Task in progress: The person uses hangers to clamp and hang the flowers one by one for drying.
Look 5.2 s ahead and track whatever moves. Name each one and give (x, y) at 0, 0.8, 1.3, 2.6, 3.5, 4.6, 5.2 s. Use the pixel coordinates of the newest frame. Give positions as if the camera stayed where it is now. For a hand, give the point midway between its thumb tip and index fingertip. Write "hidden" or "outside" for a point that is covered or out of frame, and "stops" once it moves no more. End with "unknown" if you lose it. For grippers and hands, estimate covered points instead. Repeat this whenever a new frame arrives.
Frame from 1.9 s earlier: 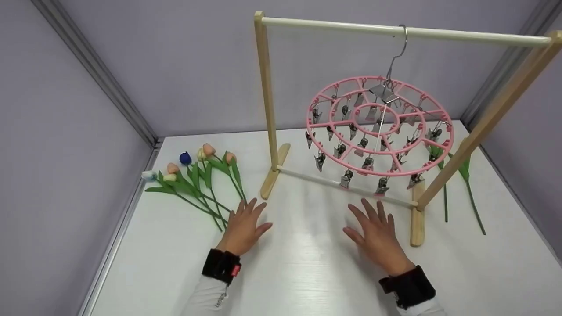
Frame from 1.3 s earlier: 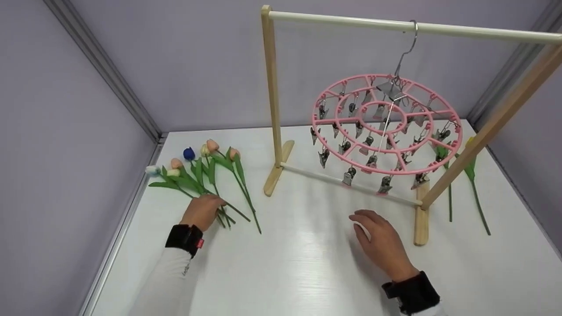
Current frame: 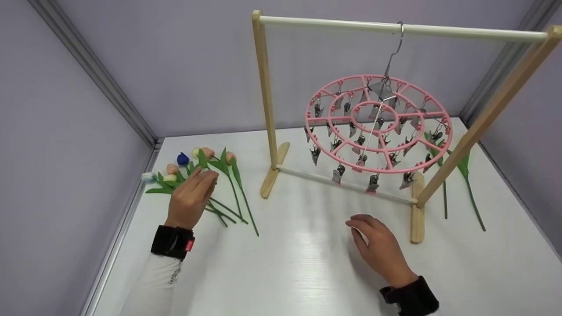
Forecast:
cream tulip: (206, 170) (278, 214) (308, 217) (317, 211) (311, 192) (321, 186) (331, 187)
left hand: (218, 175) (272, 198) (305, 202) (321, 204) (315, 183) (325, 175) (331, 173)
right hand: (349, 226) (334, 225) (311, 222) (335, 187) (321, 167) (343, 169) (350, 170)

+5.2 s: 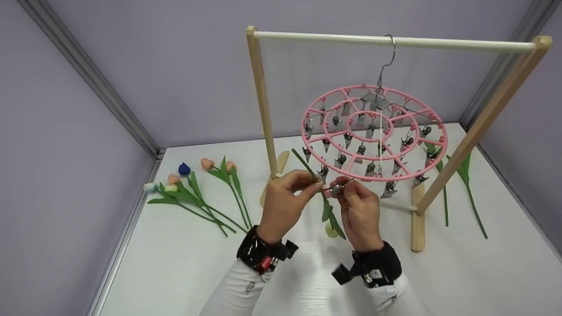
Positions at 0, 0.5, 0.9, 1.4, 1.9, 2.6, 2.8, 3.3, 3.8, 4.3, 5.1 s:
cream tulip: (323, 194) (328, 195) (328, 196) (330, 197) (332, 198) (328, 196) (325, 194) (324, 192) (324, 189) (316, 182) (313, 175)
left hand: (322, 181) (326, 181) (324, 182) (327, 183) (328, 183) (325, 182) (321, 182) (316, 180) (314, 179) (307, 178) (280, 219)
right hand: (342, 178) (343, 178) (340, 179) (344, 181) (345, 182) (344, 180) (346, 186) (349, 204) (358, 209) (364, 210) (367, 223)

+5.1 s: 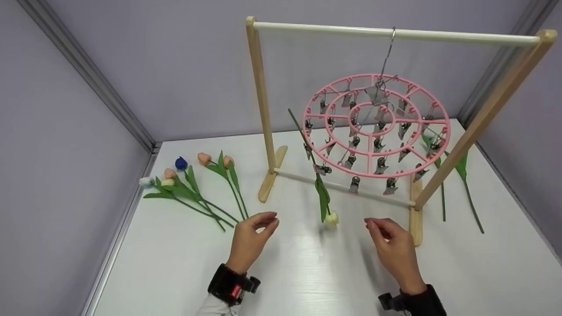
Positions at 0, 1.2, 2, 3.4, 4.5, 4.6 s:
peach-pink tulip: (240, 193) (240, 193) (241, 194) (295, 225) (319, 228) (320, 229)
left hand: (279, 215) (255, 225) (252, 212) (288, 213) (322, 218) (321, 220)
right hand: (366, 220) (361, 233) (362, 235) (330, 242) (320, 239) (320, 239)

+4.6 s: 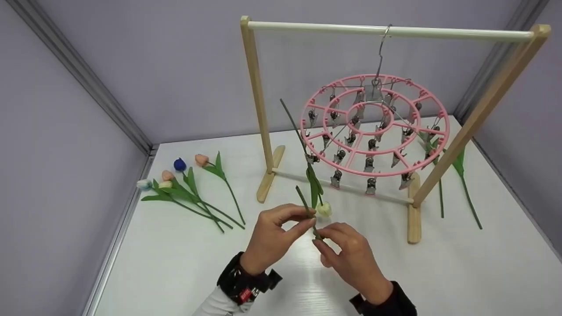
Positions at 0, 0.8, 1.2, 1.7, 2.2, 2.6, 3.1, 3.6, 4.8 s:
peach-pink tulip: (313, 226) (309, 219) (308, 215) (310, 209) (311, 206) (315, 195) (320, 191) (323, 191) (323, 187)
left hand: (315, 216) (310, 208) (309, 203) (310, 197) (311, 194) (313, 186) (317, 176) stops
right hand: (316, 235) (324, 175) (320, 175) (324, 176) (327, 182) (332, 183) (335, 184) (335, 186) (336, 179)

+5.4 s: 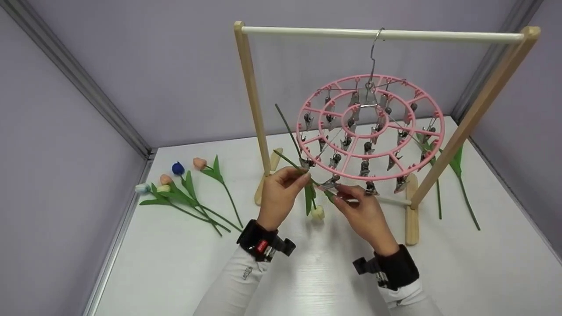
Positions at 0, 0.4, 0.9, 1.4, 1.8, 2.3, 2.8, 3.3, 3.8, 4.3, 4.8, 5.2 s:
peach-pink tulip: (225, 187) (225, 187) (225, 187) (225, 187) (225, 187) (225, 187) (225, 187) (225, 187) (221, 187) (236, 190) (234, 182) (240, 192)
left hand: (310, 173) (306, 169) (303, 169) (286, 186) (262, 212) (251, 232) (238, 226) (233, 199) (231, 199) (247, 198) (244, 185) (243, 191)
right hand: (335, 192) (344, 204) (360, 212) (369, 219) (370, 226) (353, 243) (336, 251) (317, 242) (314, 237) (321, 237) (327, 239) (328, 237)

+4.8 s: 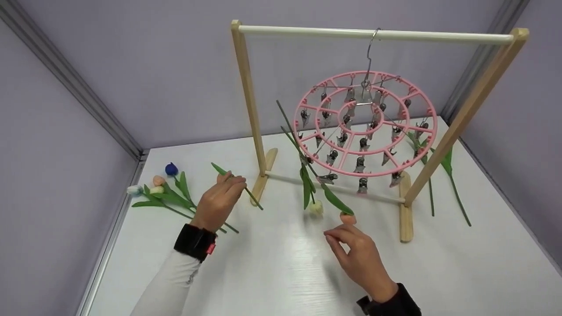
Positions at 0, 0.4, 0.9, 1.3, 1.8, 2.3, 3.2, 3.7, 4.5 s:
peach-pink tulip: (237, 182) (247, 193) (295, 219) (320, 230) (327, 230) (332, 221) (330, 214) (332, 205) (351, 187)
left hand: (244, 184) (245, 190) (289, 215) (313, 223) (320, 223) (322, 218) (323, 210) (323, 198) (340, 183)
right hand: (326, 235) (327, 233) (319, 235) (320, 238) (327, 238) (379, 189) (355, 187) (364, 173) (367, 177)

